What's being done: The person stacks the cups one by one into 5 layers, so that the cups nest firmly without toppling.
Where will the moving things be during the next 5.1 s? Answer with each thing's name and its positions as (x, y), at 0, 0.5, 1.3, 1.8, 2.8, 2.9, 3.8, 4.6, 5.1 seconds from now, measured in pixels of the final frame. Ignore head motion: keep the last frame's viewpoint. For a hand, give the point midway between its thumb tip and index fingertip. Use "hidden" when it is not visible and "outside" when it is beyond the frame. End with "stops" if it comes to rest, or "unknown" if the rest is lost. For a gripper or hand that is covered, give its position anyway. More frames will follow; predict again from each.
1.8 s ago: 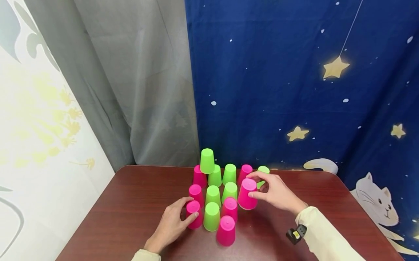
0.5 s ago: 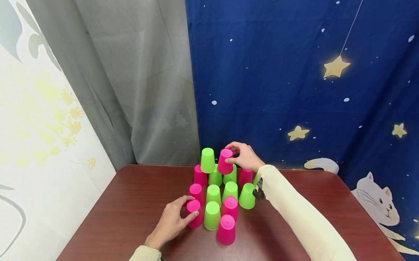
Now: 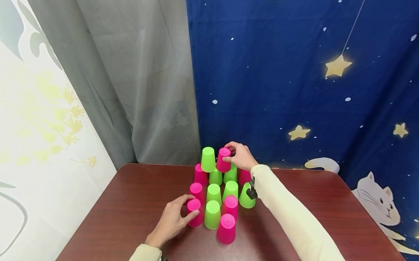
pink plastic cup: (194, 212) (194, 212) (194, 210) (194, 199) (225, 163) (229, 162) (240, 157) stops
left hand: (193, 206) (193, 206) (192, 201) (192, 191) (225, 157) (229, 155) (239, 150) (237, 149) (219, 146)
right hand: (220, 154) (220, 153) (233, 154) (243, 167) (247, 188) stops

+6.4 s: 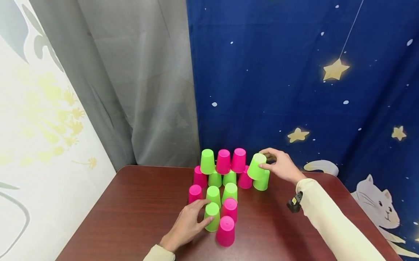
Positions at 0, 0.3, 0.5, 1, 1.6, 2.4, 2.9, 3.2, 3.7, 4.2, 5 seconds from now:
green plastic cup: (211, 217) (211, 217) (212, 217) (211, 217) (206, 210) (206, 190) (211, 168) (212, 157) (215, 144) stops
left hand: (208, 211) (209, 210) (209, 210) (207, 210) (203, 205) (201, 184) (206, 161) (210, 149) (213, 135) (212, 134) (197, 142)
right hand: (256, 161) (256, 155) (255, 155) (254, 155) (260, 151) (252, 165) (234, 199) (230, 205) (224, 206) stops

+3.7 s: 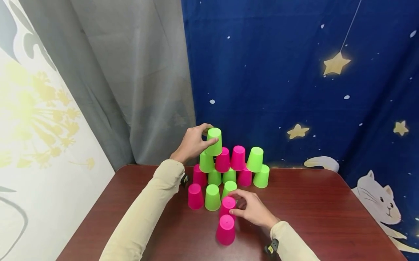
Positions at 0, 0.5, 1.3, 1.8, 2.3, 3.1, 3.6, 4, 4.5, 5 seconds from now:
pink plastic cup: (228, 207) (228, 208) (227, 208) (230, 202) (229, 185) (229, 148) (230, 143) (229, 142) (236, 146) (236, 146)
pink plastic cup: (195, 196) (195, 196) (195, 196) (195, 196) (195, 197) (194, 197) (195, 197) (194, 197) (191, 193) (190, 189)
left hand: (211, 134) (210, 133) (196, 141) (188, 175) (192, 189) (193, 191) (193, 192) (193, 191) (188, 187) (189, 182)
right hand: (224, 205) (223, 205) (222, 203) (225, 196) (226, 177) (229, 140) (229, 134) (229, 133) (233, 134) (240, 138)

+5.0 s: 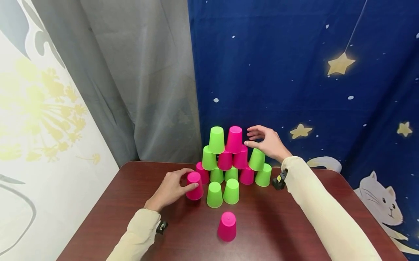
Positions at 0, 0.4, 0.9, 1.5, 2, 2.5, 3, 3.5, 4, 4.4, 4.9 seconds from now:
pink plastic cup: (194, 186) (198, 180) (211, 168) (231, 157) (243, 146) (258, 137) (255, 137) stops
left hand: (192, 179) (196, 173) (209, 162) (228, 150) (240, 139) (254, 129) (252, 129) (250, 131) (242, 126) (211, 131) (196, 165)
right hand: (243, 137) (242, 149) (233, 173) (229, 184) (228, 185) (227, 186) (227, 186) (227, 186) (226, 185) (227, 185) (227, 180)

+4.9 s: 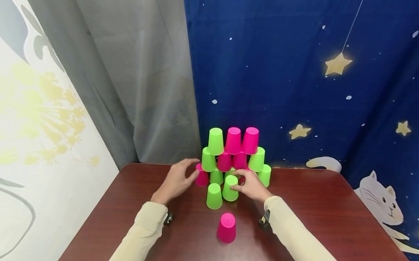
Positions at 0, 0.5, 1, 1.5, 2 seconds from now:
green plastic cup: (230, 188) (234, 180) (234, 168) (239, 154) (242, 140)
left hand: (195, 166) (208, 187) (212, 191) stops
right hand: (226, 182) (231, 173) (232, 161) (236, 147) (240, 130)

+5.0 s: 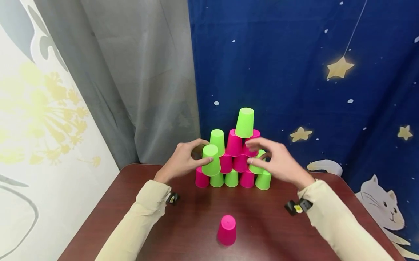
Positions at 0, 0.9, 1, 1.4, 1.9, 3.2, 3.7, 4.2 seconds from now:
green plastic cup: (211, 160) (222, 122) (224, 119) stops
pink plastic cup: (227, 230) (227, 230) (227, 230) (227, 229) (227, 230) (229, 214) (232, 184) (232, 153)
left hand: (208, 153) (218, 112) (220, 110) (223, 110) (224, 112) (202, 185) (203, 208) (206, 217)
right hand: (243, 153) (223, 219) (221, 220) (221, 226) (221, 225) (224, 208) (228, 177) (228, 145)

